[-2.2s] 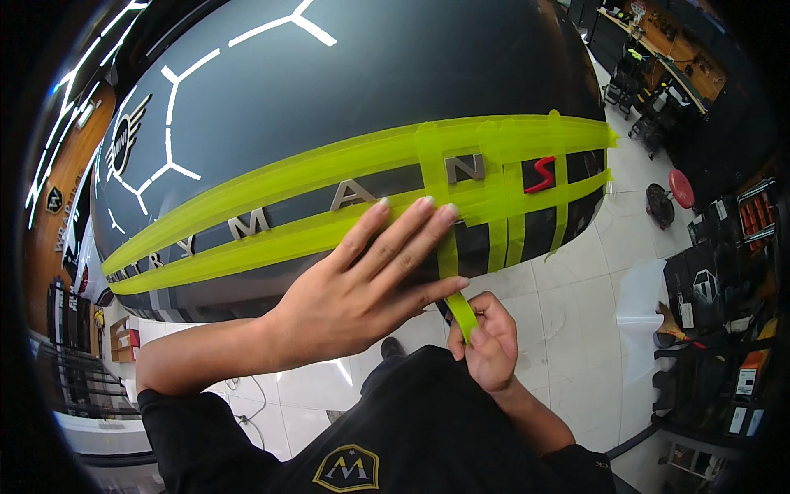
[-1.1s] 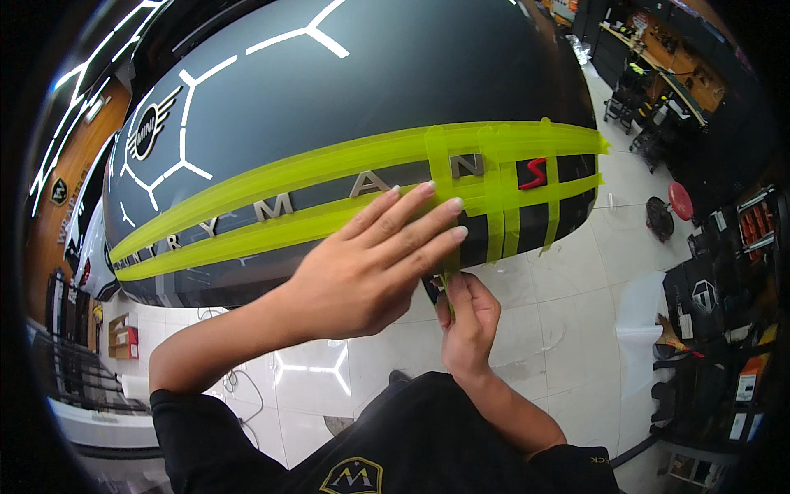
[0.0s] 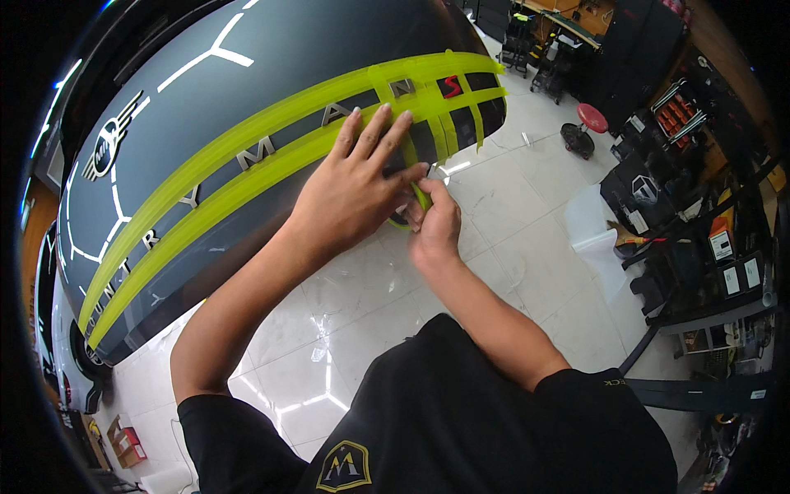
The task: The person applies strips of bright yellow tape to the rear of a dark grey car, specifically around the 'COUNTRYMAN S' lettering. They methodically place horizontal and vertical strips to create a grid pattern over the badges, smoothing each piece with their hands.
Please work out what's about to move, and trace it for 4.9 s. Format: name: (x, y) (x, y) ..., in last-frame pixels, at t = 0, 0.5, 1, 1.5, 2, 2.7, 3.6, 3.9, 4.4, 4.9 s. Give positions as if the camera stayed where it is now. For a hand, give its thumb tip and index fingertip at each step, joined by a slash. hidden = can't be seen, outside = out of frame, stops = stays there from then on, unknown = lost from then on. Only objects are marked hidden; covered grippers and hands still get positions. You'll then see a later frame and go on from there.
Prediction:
roll of bright yellow tape: (409, 211) (439, 286) (413, 288) (391, 292) (414, 253) (438, 211) (408, 235) stops
left hand: (404, 201)/(424, 168) (387, 214)/(409, 197) (391, 296)/(388, 250) (387, 305)/(385, 287) (389, 269)/(390, 260) (348, 97)/(362, 79) (351, 65)/(363, 63) (358, 64)/(362, 69) (365, 73)/(360, 75) (356, 71)/(352, 73)
right hand: (425, 180)/(419, 188) (451, 265)/(444, 274) (415, 318)/(408, 288) (398, 324)/(391, 295) (415, 287)/(407, 275) (467, 262)/(439, 247) (422, 237)/(420, 253) stops

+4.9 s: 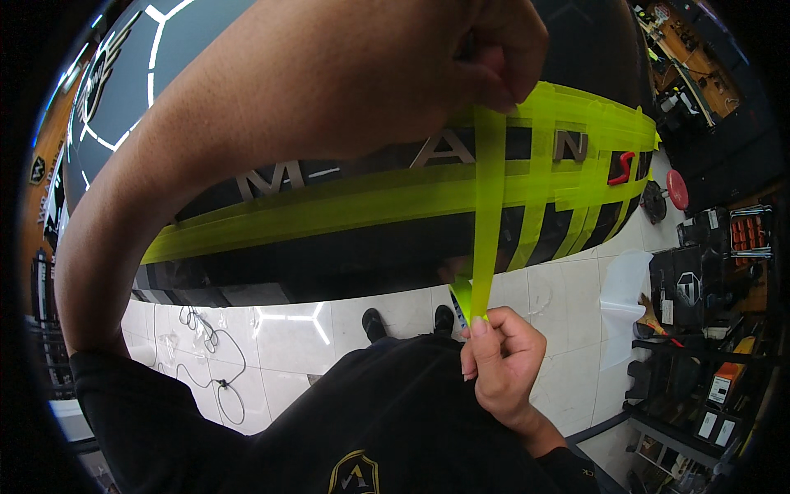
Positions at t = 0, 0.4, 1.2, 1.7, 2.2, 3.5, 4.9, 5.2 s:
left hand: (524, 92)/(512, 93) (514, 95)/(493, 90) (478, 61)/(508, 42) (424, 287)/(477, 204) (410, 260)/(491, 204) (401, 355)/(476, 305) (399, 375)/(499, 332) (393, 382)/(468, 348)
right hand: (474, 323)/(466, 339) (473, 322)/(465, 337) (472, 317)/(462, 333) (469, 311)/(461, 327) (474, 313)/(463, 331) (481, 309)/(461, 297) (482, 275)/(461, 281) (473, 278)/(456, 279)

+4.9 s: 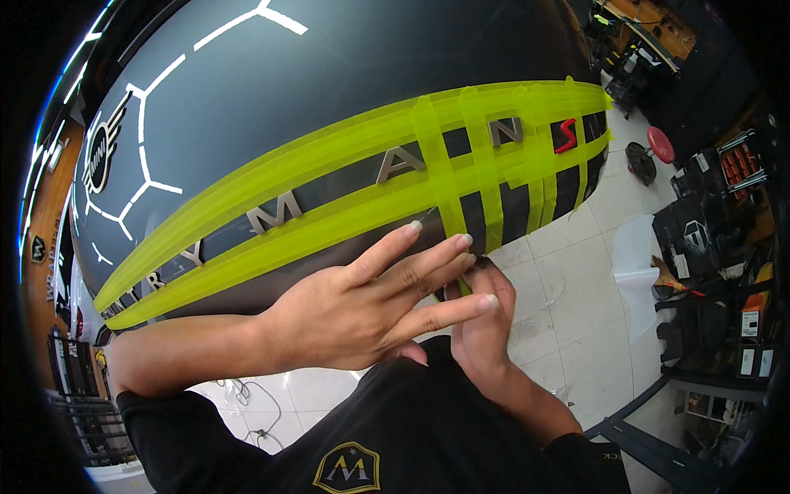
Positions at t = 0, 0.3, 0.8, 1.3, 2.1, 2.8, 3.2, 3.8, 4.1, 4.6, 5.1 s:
roll of bright yellow tape: (457, 291) (461, 293) (456, 317) (459, 321) (451, 329) (448, 316) (456, 316) (477, 310) (477, 311) (478, 302) (470, 377)
left hand: (416, 370)/(491, 308) (413, 380)/(472, 333) (448, 332)/(452, 290) (443, 333)/(446, 307) (418, 343)/(421, 330) (439, 374)/(441, 339) (474, 302)/(446, 194) (484, 284)/(482, 178) (478, 370)/(490, 318) (474, 314)/(470, 294) (401, 336)/(395, 343)
right hand: (473, 267)/(456, 277) (469, 273)/(454, 278) (453, 343)/(452, 316) (451, 345)/(449, 319) (444, 345)/(441, 326) (437, 336)/(438, 315) (450, 331)/(444, 311) (477, 326)/(467, 308) (473, 330)/(466, 309) (475, 322)/(471, 301) (479, 423)/(480, 393)

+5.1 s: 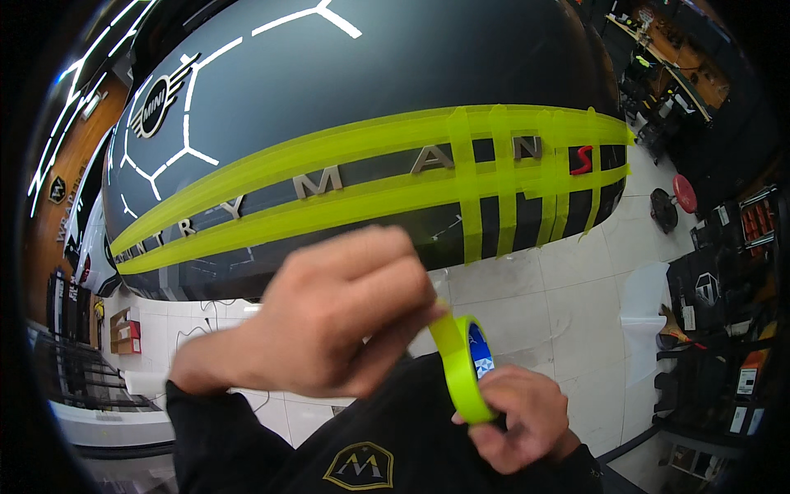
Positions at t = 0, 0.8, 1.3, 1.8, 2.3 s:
roll of bright yellow tape: (468, 368) (433, 330) (437, 324) stops
left hand: (414, 307)/(409, 309) (390, 106)/(373, 111) (399, 120)/(375, 121) stops
right hand: (469, 415)/(475, 385) (435, 344)/(431, 359) (440, 341)/(439, 359) stops

